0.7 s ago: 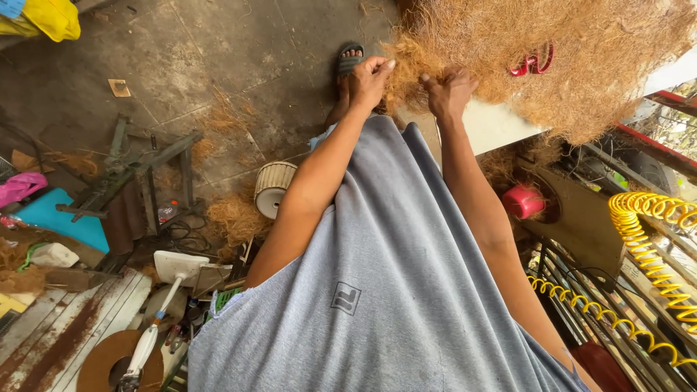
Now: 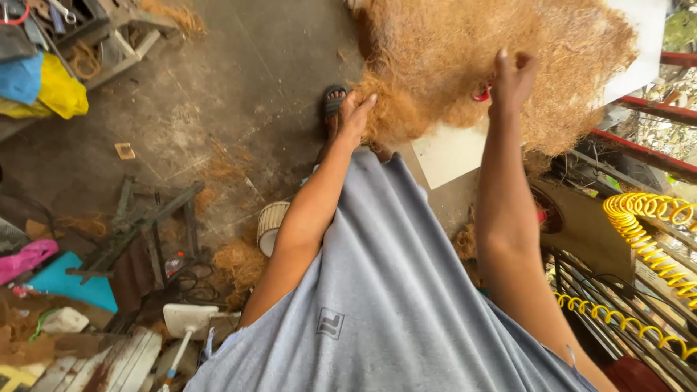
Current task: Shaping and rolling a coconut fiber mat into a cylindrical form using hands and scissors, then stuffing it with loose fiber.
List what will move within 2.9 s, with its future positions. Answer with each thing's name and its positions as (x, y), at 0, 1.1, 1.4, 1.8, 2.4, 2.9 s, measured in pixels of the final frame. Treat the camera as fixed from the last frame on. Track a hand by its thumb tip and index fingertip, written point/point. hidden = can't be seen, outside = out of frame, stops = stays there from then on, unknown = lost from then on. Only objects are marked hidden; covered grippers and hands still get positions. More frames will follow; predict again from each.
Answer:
brown coconut fiber mat: (436, 60) (465, 89) (474, 85) (473, 94) (464, 101) (462, 102)
left hand: (375, 94)/(368, 95) (396, 76)/(394, 70) (402, 73)/(396, 70) (407, 66)/(399, 68) (374, 89)/(366, 94) (366, 108)/(358, 91)
right hand: (503, 49)/(517, 52) (484, 95)/(527, 84) (452, 76)/(478, 42) (400, 109)/(413, 73) (396, 115)/(410, 75) (394, 116)/(410, 77)

